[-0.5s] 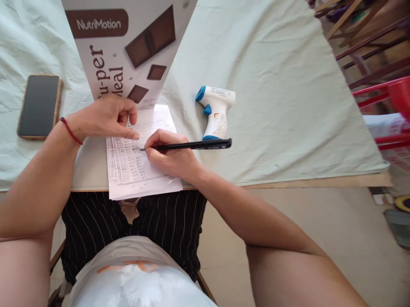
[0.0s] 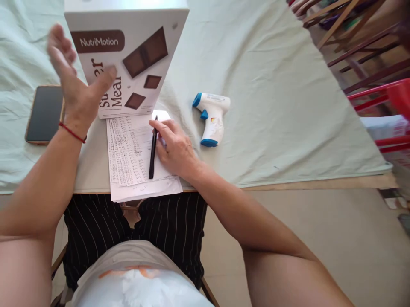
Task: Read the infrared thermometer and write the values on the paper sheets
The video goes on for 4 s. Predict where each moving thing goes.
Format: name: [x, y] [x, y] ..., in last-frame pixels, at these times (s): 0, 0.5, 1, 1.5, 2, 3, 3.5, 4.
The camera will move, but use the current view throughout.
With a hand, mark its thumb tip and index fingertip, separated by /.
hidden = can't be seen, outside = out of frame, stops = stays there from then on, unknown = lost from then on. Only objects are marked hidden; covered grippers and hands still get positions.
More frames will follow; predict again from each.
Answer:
white NutriMotion Su-per Meal box: [126, 61] [133, 64] [130, 45] [127, 46] [124, 43] [132, 45] stops
black pen: [154, 148] [165, 138] [169, 137] [169, 137] [169, 137] hidden hidden hidden
white and blue infrared thermometer: [213, 115] [213, 115] [213, 115] [220, 76] [172, 96] [151, 121] stops
left hand: [133, 81]/[124, 68] [131, 104]/[111, 68] [122, 87]/[118, 68] [121, 87]/[119, 70] [122, 86]/[117, 72] [123, 100]/[119, 74] [124, 99]/[119, 75] [123, 100]/[118, 79]
right hand: [160, 140]/[145, 125] [164, 123]/[154, 120] [197, 122]/[232, 123] [206, 88]/[211, 95] [160, 110]/[163, 122] [136, 133]/[140, 134] stops

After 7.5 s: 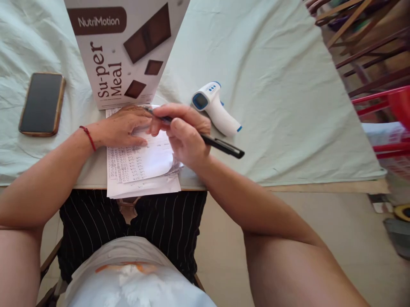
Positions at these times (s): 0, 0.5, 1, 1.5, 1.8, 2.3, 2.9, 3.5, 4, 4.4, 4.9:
black pen: [195, 134] [178, 170] [183, 157] [181, 158] [182, 159] [183, 155] [183, 158] [184, 157] stops
left hand: [150, 141]/[156, 135] [147, 142]/[156, 130] [146, 143]/[153, 124] [144, 145]/[155, 126] [143, 146]/[155, 126] [145, 145]/[155, 127] [142, 145]/[153, 124] stops
right hand: [171, 118]/[155, 107] [151, 159]/[136, 157] [152, 157]/[150, 158] [151, 157]/[150, 160] [152, 158]/[150, 161] [152, 157]/[151, 160] [153, 157]/[153, 161] [154, 156]/[155, 159] [154, 156]/[154, 160] [156, 156]/[157, 158] [158, 157]/[158, 161]

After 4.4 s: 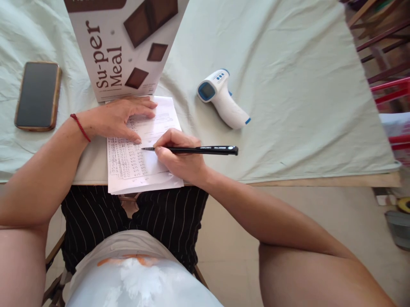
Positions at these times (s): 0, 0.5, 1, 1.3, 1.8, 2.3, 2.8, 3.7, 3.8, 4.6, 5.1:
black pen: [191, 150] [190, 151] [190, 149] [179, 148] [178, 182] [193, 202] [195, 205] [181, 200] [189, 210] [184, 131] [190, 143]
white and blue infrared thermometer: [221, 98] [221, 98] [221, 98] [221, 98] [221, 98] [221, 98] [221, 98] [221, 98] [221, 98] [221, 98] [250, 46]
stack of written paper sheets: [143, 147] [143, 147] [143, 147] [143, 147] [139, 151] [140, 159] [141, 171] [137, 171] [137, 168] [137, 172] [137, 174]
left hand: [145, 140]/[155, 117] [143, 139]/[154, 117] [151, 144]/[154, 115] [156, 152]/[154, 115] [119, 183]/[135, 170] [114, 188]/[130, 175] [119, 198]/[133, 192] [149, 162]/[141, 127] [149, 168]/[143, 134] [155, 173]/[150, 131] [147, 179]/[139, 138]
right hand: [157, 150]/[158, 152] [159, 151]/[159, 155] [165, 124]/[158, 118] [158, 129]/[158, 116] [155, 148]/[152, 137] [159, 155]/[154, 138] [158, 163]/[154, 145] [154, 176]/[149, 157] [159, 183]/[152, 165] [182, 110]/[163, 101] [213, 63]/[212, 53]

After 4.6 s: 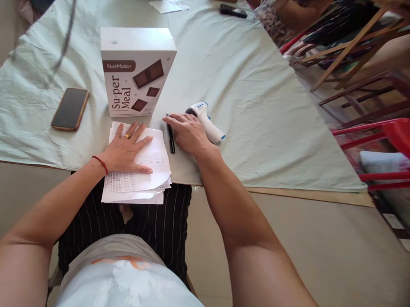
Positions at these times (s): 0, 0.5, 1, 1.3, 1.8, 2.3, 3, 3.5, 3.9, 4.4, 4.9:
white NutriMotion Su-per Meal box: [136, 79] [136, 79] [135, 79] [126, 55] [137, 114] [137, 120] [137, 119] [138, 117] [137, 117] [123, 80] [129, 73]
black pen: [170, 135] [174, 143] stops
white and blue infrared thermometer: [206, 121] [214, 88] [151, 113] [155, 112] [154, 177] [149, 178] [148, 177] [149, 177] [149, 177] [216, 130] [218, 137]
left hand: [151, 172]/[150, 139] [145, 176]/[141, 143] [126, 104]/[110, 88] [124, 78]/[116, 84] [122, 137]/[119, 129] [122, 143]/[118, 133] [123, 143]/[118, 132] [124, 144]/[119, 132] [124, 144]/[119, 131] [112, 115]/[104, 100] [121, 100]/[100, 79]
right hand: [175, 126]/[162, 119] [193, 96]/[194, 90] [136, 120]/[141, 120] [138, 118]/[139, 121] [138, 190]/[143, 190] [128, 191]/[134, 184] [126, 183]/[133, 186] [127, 183]/[134, 186] [126, 182]/[133, 185] [208, 144]/[216, 133] [173, 128]/[175, 126]

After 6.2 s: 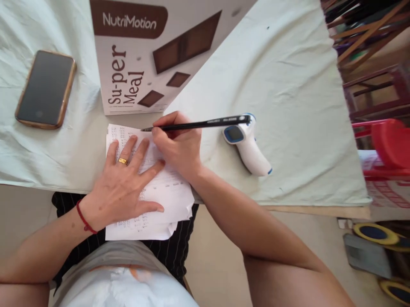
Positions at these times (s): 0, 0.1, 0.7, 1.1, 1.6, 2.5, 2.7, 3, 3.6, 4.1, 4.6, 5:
black pen: [195, 125] [194, 137] [193, 140] [189, 139] [187, 137] [188, 134] [187, 133] [189, 133] [186, 132] stops

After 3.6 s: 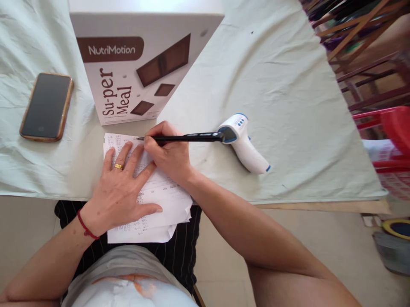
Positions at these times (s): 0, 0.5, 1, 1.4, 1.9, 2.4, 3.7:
black pen: [181, 137] [180, 137] [179, 138] [179, 137] [184, 138] [174, 147] [181, 134]
right hand: [146, 139]/[148, 141] [147, 139]/[150, 142] [146, 140]/[149, 142] [146, 140]/[149, 142] [147, 139]/[150, 140] [144, 141]/[142, 139] [146, 132]/[147, 132]

